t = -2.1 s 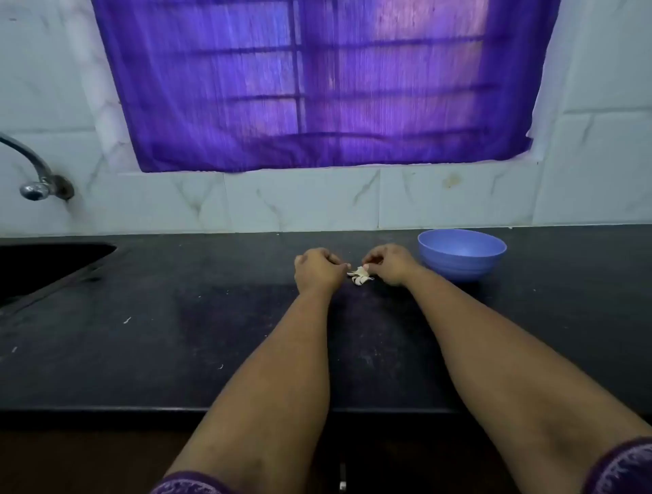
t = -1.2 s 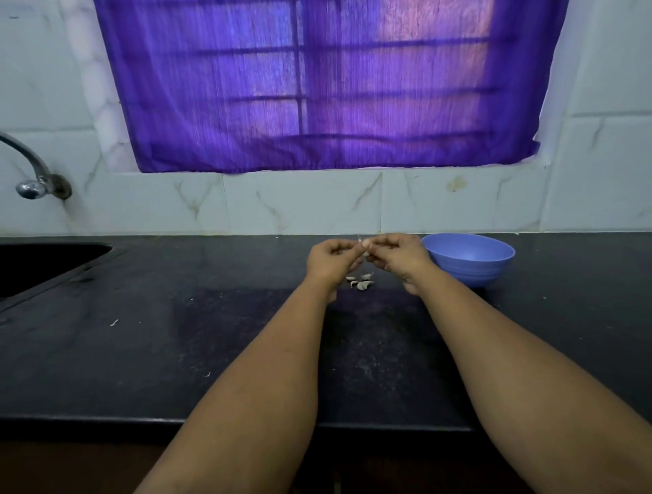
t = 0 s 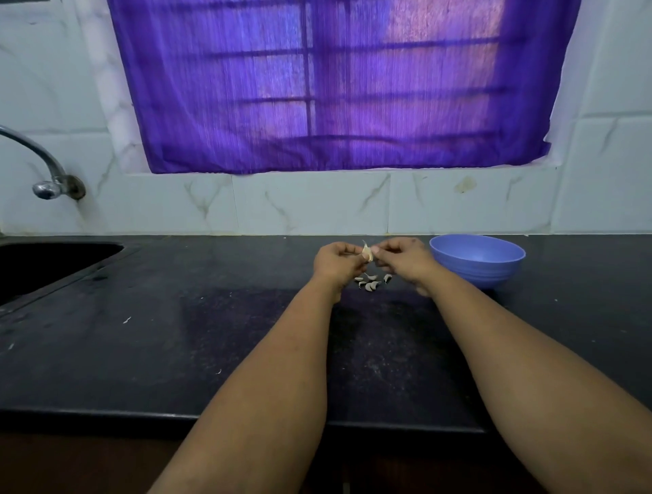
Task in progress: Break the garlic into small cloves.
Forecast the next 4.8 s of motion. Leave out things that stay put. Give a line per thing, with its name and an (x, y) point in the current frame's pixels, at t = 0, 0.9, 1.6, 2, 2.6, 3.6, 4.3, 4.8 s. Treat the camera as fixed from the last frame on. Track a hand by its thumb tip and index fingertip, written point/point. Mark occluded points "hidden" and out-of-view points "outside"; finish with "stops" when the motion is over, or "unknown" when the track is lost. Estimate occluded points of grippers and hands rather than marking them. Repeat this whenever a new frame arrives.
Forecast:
left hand: (366, 257)/(364, 255) (358, 256)/(358, 256) (324, 266)/(323, 265) (360, 288)/(357, 279) (361, 277)/(362, 278) (353, 265)/(352, 262) (358, 248)/(360, 256) (337, 250)/(336, 253)
right hand: (374, 250)/(371, 253) (379, 247)/(375, 243) (372, 273)/(365, 266) (371, 280)/(364, 276) (387, 268)/(377, 266) (373, 263)/(366, 262) (366, 251)/(365, 251) (374, 264)/(375, 264)

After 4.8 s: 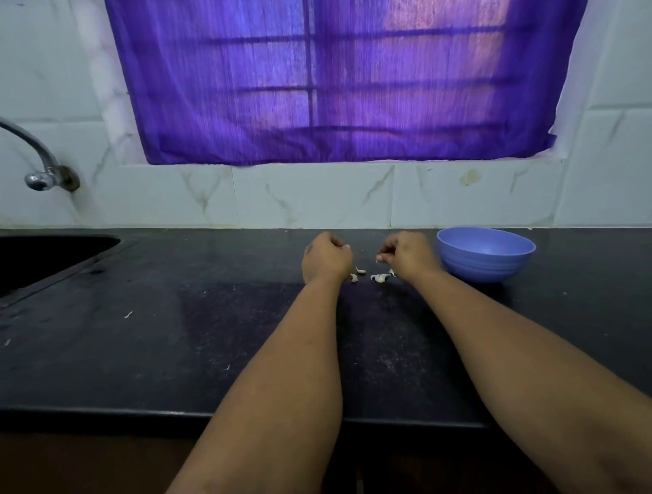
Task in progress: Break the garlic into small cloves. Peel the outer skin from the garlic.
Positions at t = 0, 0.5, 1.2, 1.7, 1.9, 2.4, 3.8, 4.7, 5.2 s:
garlic clove: hidden hidden hidden (377, 243) (371, 246) (375, 245) (356, 229) (373, 243) (379, 243)
left hand: (343, 243)/(342, 246) (346, 243)/(343, 245) (346, 246)/(344, 243) (376, 245)/(378, 244) (370, 243)/(372, 246) (375, 244)/(379, 243) (353, 229)/(359, 222) (377, 251)/(376, 244) (383, 251)/(384, 243)
right hand: (380, 257)/(381, 257) (375, 251)/(370, 255) (379, 232)/(376, 235) (378, 243)/(377, 238) (369, 241)/(373, 238) (376, 238)/(380, 236) (375, 230)/(375, 233) (401, 264)/(396, 260) (375, 239)/(381, 244)

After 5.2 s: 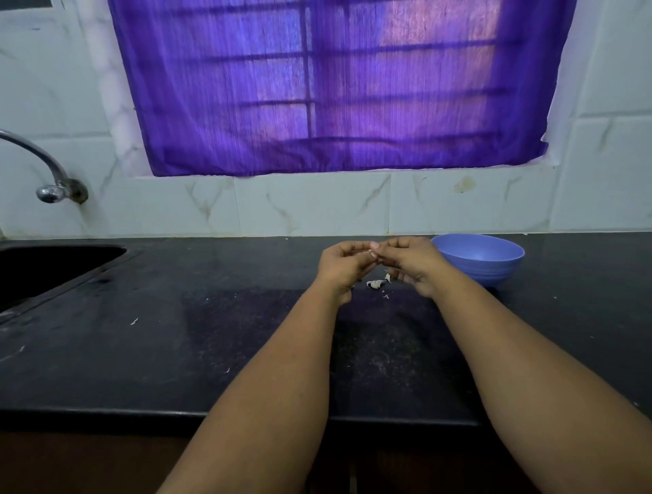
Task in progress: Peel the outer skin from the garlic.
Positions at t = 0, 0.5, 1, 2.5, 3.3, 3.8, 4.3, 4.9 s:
left hand: (377, 258)/(377, 250) (380, 252)/(378, 250) (368, 250)/(369, 249) (369, 251)/(373, 247) (365, 241)/(368, 248) (370, 248)/(374, 248) (372, 248)/(375, 250) (362, 237)/(369, 248)

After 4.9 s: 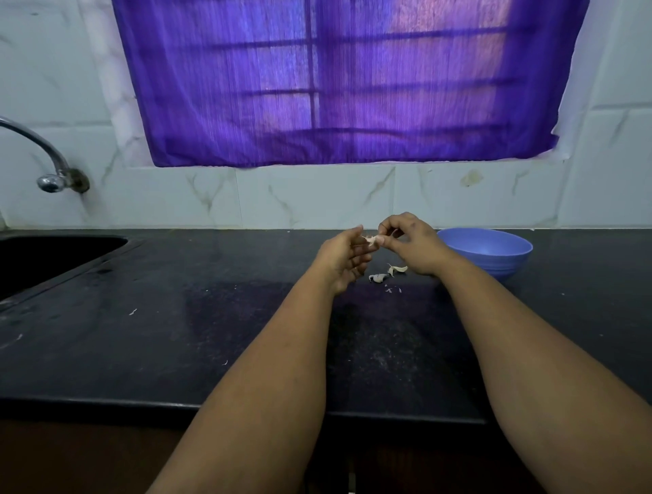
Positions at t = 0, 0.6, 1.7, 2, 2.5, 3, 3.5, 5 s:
left hand: (365, 230)/(373, 241) (377, 242)/(383, 240) (382, 251)/(372, 246) (382, 254)/(367, 254) (385, 249)/(382, 248) (385, 248)/(382, 246) (378, 247)/(372, 244) (384, 245)/(380, 244)
right hand: (377, 237)/(379, 237) (379, 235)/(382, 236) (404, 261)/(389, 260) (376, 244)/(380, 239) (380, 248)/(385, 242) (380, 237)/(382, 243) (381, 242)/(385, 239) (380, 243)/(384, 236)

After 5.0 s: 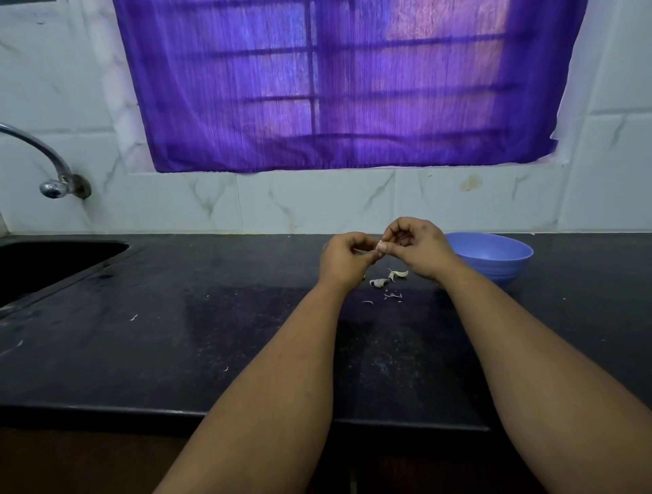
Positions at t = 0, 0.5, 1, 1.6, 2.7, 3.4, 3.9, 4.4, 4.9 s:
garlic clove: (380, 247) (380, 246) (380, 246) (370, 244) (377, 242) (382, 242) (388, 255) (387, 264) (381, 252)
left hand: (384, 251)/(380, 249) (386, 248)/(381, 249) (384, 247)/(380, 247) (377, 249)/(368, 242) (381, 251)/(380, 241) (384, 242)/(382, 243) (388, 258)/(384, 255) (387, 265)/(385, 261) (384, 252)/(380, 236)
right hand: (380, 248)/(384, 241) (379, 248)/(385, 243) (379, 242)/(384, 245) (383, 242)/(389, 242) (397, 230)/(388, 246) (385, 243)/(387, 237) (387, 261)/(393, 257) (387, 269)/(392, 266) (380, 255)/(387, 255)

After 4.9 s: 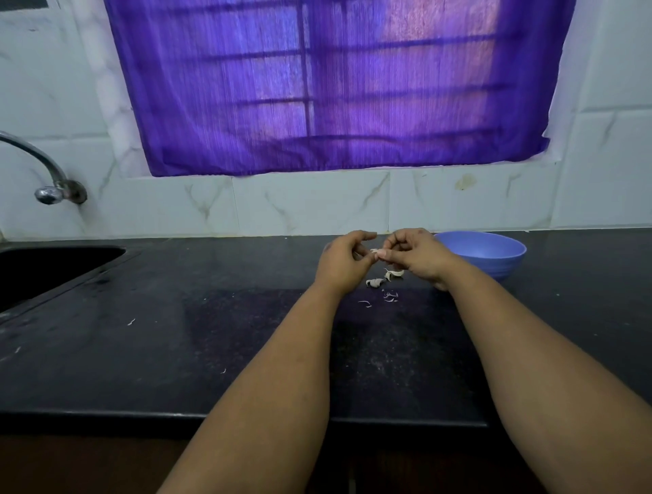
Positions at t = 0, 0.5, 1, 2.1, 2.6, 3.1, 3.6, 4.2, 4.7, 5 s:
garlic clove: (377, 252) (368, 248) (368, 247) (372, 239) (374, 239) (371, 244) (375, 243) stops
left hand: (379, 252)/(375, 236) (374, 249)/(374, 245) (375, 251)/(369, 245) (379, 245)/(368, 241) (372, 241)/(368, 239) stops
right hand: (376, 254)/(382, 255) (380, 240)/(381, 231) (365, 245)/(371, 240) (391, 236)/(389, 231) (399, 273)/(391, 268) (373, 244)/(372, 239) (375, 241)/(379, 239) (376, 237)/(376, 242) (380, 235)/(380, 237) (384, 237)/(382, 239)

